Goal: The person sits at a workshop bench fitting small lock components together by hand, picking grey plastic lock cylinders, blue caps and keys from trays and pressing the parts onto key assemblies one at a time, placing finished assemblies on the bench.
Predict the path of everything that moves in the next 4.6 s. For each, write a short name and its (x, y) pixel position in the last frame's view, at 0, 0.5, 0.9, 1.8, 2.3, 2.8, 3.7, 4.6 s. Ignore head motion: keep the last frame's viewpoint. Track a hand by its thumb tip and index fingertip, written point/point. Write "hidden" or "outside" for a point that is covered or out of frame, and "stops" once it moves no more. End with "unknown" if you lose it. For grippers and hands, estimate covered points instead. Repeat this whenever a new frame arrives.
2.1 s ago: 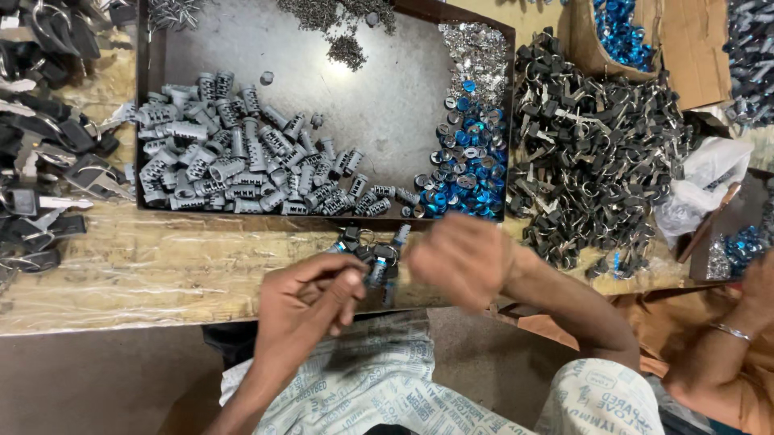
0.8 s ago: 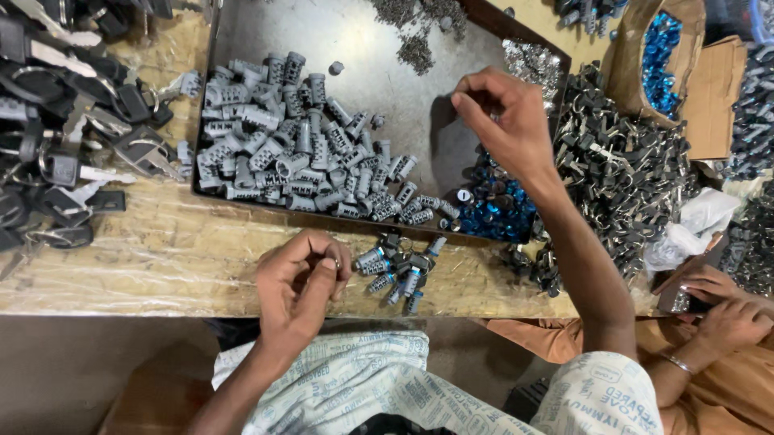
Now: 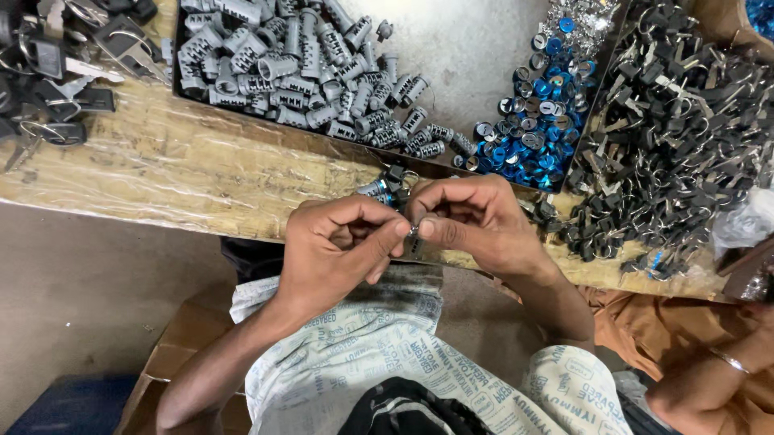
left hand: (399, 228)/(401, 231) (405, 226)/(400, 234) (405, 224)/(401, 234) (382, 192)/(380, 199) (388, 194)/(386, 200) (383, 183)/(380, 191) (394, 192)/(393, 198) (407, 231)/(418, 228)
right hand: (423, 230)/(419, 228) (423, 230)/(421, 225) (422, 233)/(422, 231) outside outside outside outside (424, 235)/(434, 233)

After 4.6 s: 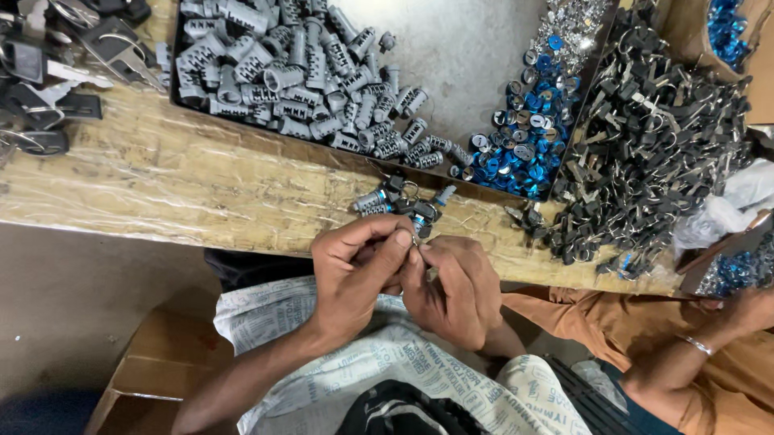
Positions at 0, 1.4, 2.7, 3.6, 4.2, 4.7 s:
grey plastic lock cylinder: (411, 239) hidden (419, 249) (340, 205) (348, 213) (367, 256)
left hand: (400, 238)/(410, 234) (388, 219)/(394, 224) (411, 246)/(398, 251) (334, 204)/(339, 193) (331, 212)/(340, 198) (356, 254)/(359, 243)
right hand: (419, 243)/(430, 241) (461, 184)/(468, 158) (415, 257)/(429, 237) (469, 124)/(479, 122) (483, 117)/(488, 96) (415, 232)/(423, 220)

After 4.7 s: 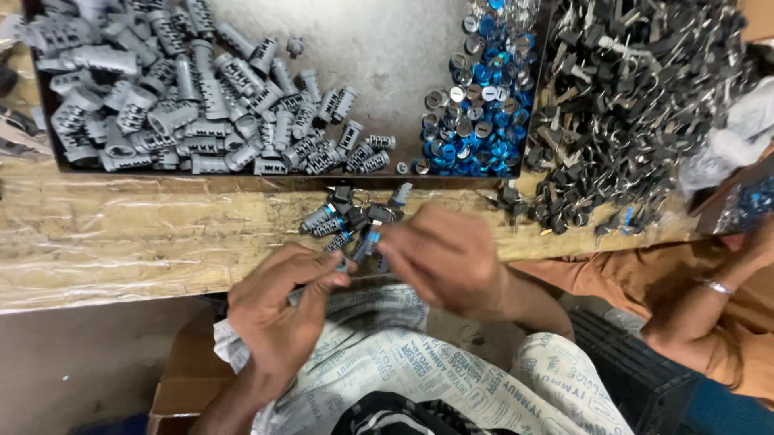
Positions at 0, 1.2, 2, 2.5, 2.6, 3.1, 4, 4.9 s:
grey plastic lock cylinder: (345, 265) (236, 270) (284, 239) (305, 259) (311, 249) hidden hidden hidden
bunch of black keys with fitted lock cylinders: (357, 222) (344, 222) (346, 233) (355, 236) (358, 231) (365, 261) hidden hidden
blue metal lock cap: hidden (239, 266) (288, 234) (310, 257) (315, 247) (342, 281) hidden hidden
left hand: (334, 263)/(333, 254) (234, 259)/(239, 244) (294, 240)/(296, 224) (293, 272)/(308, 245) (305, 261)/(320, 236) (335, 285)/(340, 274) (180, 239)/(203, 237) (154, 215)/(166, 177)
right hand: (388, 232)/(392, 220) (330, 214)/(347, 187) (340, 245)/(355, 243) (346, 244)/(350, 245) (344, 243)/(349, 247) (355, 286)/(362, 284) outside (450, 90)/(455, 74)

